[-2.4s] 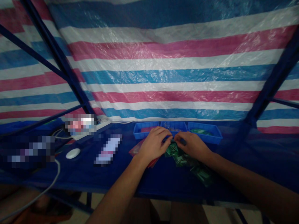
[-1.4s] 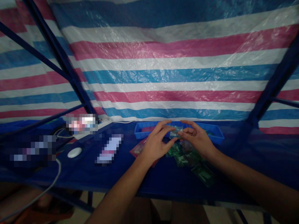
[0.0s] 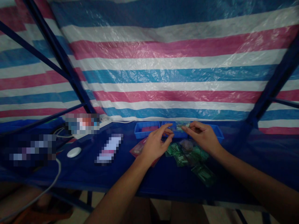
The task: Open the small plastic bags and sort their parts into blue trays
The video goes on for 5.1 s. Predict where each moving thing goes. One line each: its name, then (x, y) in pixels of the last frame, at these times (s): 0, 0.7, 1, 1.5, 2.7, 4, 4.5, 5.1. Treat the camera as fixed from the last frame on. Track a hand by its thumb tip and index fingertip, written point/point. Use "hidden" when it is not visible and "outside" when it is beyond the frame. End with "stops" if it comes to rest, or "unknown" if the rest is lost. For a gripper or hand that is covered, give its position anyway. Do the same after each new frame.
small green plastic bag: (173, 149) (172, 147) (172, 137) (175, 133) (175, 135) hidden hidden hidden
left hand: (173, 136)/(174, 125) (176, 149)/(177, 143) (173, 139)/(176, 132) (175, 139)/(175, 123) (176, 139)/(179, 135) (166, 143)/(166, 140) (167, 144)/(166, 141) (164, 144)/(169, 140)
right hand: (184, 128)/(188, 133) (187, 128)/(189, 127) (180, 136)/(178, 128) (178, 138)/(175, 129) (181, 130)/(183, 138) (186, 129)/(185, 130) stops

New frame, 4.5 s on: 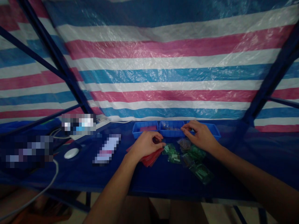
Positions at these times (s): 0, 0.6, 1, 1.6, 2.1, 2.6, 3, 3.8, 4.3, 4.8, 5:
small red plastic bag: hidden (158, 144) (166, 141) (171, 132) (171, 136) (171, 133) (171, 131) (171, 133) (172, 138) (149, 124) (151, 127)
left hand: (165, 144)/(164, 141) (162, 144)/(167, 140) (173, 140)/(174, 134) (167, 132)/(164, 122) (168, 133)/(166, 122) (177, 142)/(174, 131) (171, 136)/(171, 129) (170, 136)/(172, 137) (173, 141)/(174, 139) (146, 123)/(144, 117) (147, 127)/(149, 122)
right hand: (183, 130)/(183, 131) (183, 130)/(183, 131) (173, 146)/(170, 140) (179, 131)/(180, 123) (177, 134)/(177, 133) (177, 135)/(173, 134) (176, 136)/(175, 130) (179, 131)/(179, 129) (176, 136)/(177, 134) (178, 131)/(177, 133) (177, 132)/(177, 134)

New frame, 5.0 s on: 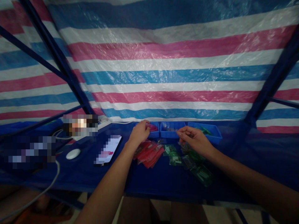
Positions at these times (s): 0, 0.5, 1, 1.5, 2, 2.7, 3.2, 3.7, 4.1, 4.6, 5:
small green plastic bag: (171, 151) (171, 151) (171, 150) (175, 139) (176, 139) (173, 134) (174, 133) (176, 135) (175, 133) (176, 137) (176, 134)
left hand: (148, 127)/(150, 123) (152, 126)/(151, 125) (156, 128)/(155, 129) (174, 142)/(177, 132) (180, 152)/(181, 134) (174, 138)/(174, 132) (173, 138)/(175, 127) (179, 146)/(180, 134) (173, 138)/(176, 133) (179, 145)/(177, 126) (174, 139)/(175, 133)
right hand: (178, 134)/(178, 135) (177, 136)/(177, 137) (173, 153)/(169, 148) (177, 137)/(179, 131) (180, 134)/(178, 131) (177, 136)/(176, 133) (180, 131)/(178, 134) (179, 135)/(184, 139) (180, 130)/(184, 140) (179, 135)/(178, 128) (181, 130)/(176, 136)

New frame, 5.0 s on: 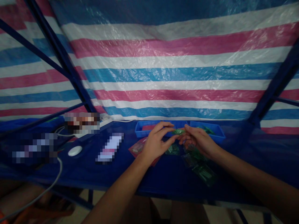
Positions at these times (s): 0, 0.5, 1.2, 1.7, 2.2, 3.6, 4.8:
small green plastic bag: (179, 132) (180, 135) (189, 122) hidden hidden (201, 129) (201, 129)
left hand: (177, 137)/(178, 131) (179, 141)/(182, 134) (168, 132)/(169, 121) (171, 137)/(174, 134) (165, 142)/(171, 138) (176, 141)/(179, 132) (177, 141)/(177, 130)
right hand: (184, 128)/(179, 134) (182, 130)/(188, 141) (189, 124)/(190, 118) (190, 126)/(192, 124) (184, 136)/(183, 136) (178, 139)/(178, 135) (178, 138)/(177, 134)

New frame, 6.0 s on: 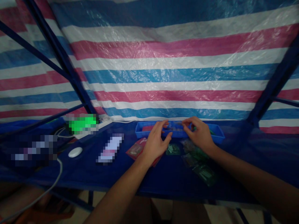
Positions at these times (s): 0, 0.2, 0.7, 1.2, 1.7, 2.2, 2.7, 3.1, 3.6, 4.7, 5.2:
small clear plastic bag: (188, 146) (187, 147) (184, 148) (184, 141) (177, 136) (176, 135) (174, 133) stops
left hand: (172, 134)/(171, 121) (170, 133)/(170, 122) (171, 134)/(171, 124) (178, 141)/(177, 128) (177, 140)/(178, 126) (177, 138)/(177, 129) (176, 137)/(175, 128) (175, 136)/(178, 134) (174, 138)/(174, 126) (176, 137)/(174, 123) (174, 136)/(176, 131)
right hand: (184, 126)/(181, 125) (179, 133)/(176, 130) (182, 150)/(178, 148) (184, 135)/(181, 133) (179, 139)/(178, 131) (179, 139)/(178, 132) (179, 137)/(179, 135) (179, 139)/(177, 137) (178, 139)/(175, 132) (181, 137)/(177, 136) (180, 140)/(175, 141)

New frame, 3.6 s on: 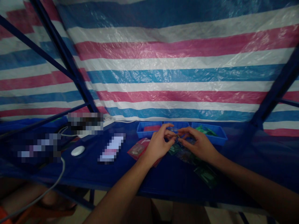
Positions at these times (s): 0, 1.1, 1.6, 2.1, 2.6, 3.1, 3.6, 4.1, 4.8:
small clear plastic bag: (177, 135) (177, 134) (176, 133) (175, 132) (174, 127) (174, 127) hidden hidden hidden
small clear plastic bag: hidden hidden hidden hidden (182, 148) (179, 139) (179, 138) stops
left hand: (176, 139)/(176, 127) (178, 138)/(176, 123) (176, 136)/(178, 132) (173, 133)/(172, 125) (182, 153)/(186, 148) (178, 140)/(180, 138) (177, 141)/(175, 135) (179, 139)/(175, 128) (180, 141)/(176, 120)
right hand: (180, 140)/(177, 133) (182, 138)/(178, 136) (182, 141)/(176, 141) (186, 136)/(177, 134) (187, 135)/(180, 134) (184, 135)/(180, 128) (181, 139)/(180, 135) (181, 140)/(180, 134) (181, 139)/(178, 138)

